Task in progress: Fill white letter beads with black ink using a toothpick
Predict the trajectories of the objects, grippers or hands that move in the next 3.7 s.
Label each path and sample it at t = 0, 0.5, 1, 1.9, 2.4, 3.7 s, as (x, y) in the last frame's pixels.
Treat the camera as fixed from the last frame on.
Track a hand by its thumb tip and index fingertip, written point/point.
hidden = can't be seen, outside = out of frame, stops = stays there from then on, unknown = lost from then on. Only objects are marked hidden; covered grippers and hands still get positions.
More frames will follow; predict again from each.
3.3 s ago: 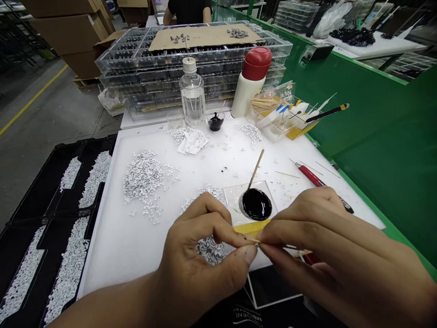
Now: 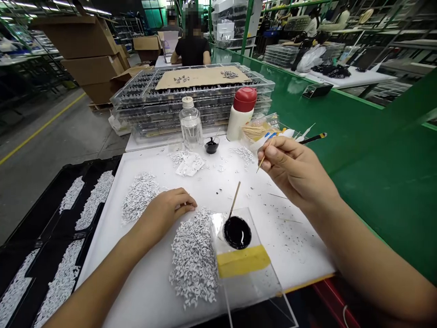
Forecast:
wooden toothpick: (265, 156) (257, 177) (256, 181) (251, 185) (254, 185) (284, 234)
white letter bead: hidden hidden hidden hidden (198, 191) (231, 254)
left hand: (193, 205)/(194, 210) (194, 200)/(198, 205) (197, 199)/(202, 199) (201, 200)/(206, 198) (197, 193)/(197, 192) (217, 250)/(222, 258)
right hand: (260, 147)/(262, 151) (255, 163)/(251, 167) (252, 171)/(251, 171) (245, 176)/(245, 176) (246, 176)/(248, 177) (266, 238)/(282, 226)

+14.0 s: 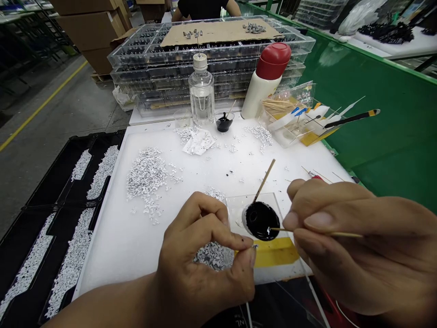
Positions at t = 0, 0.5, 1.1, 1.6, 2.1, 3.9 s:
wooden toothpick: (315, 232) (332, 272) (321, 267) (317, 265) (334, 270) hidden

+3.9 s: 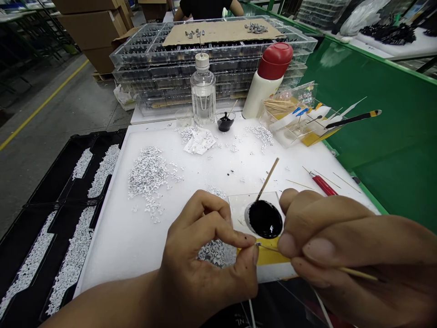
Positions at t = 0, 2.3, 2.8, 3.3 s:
wooden toothpick: hidden hidden (348, 198) (316, 164)
white letter bead: (258, 243) (256, 245) (174, 154) hidden
left hand: (242, 236)/(240, 248) (240, 238)/(243, 249) (172, 157)/(170, 169) (171, 156)/(168, 151)

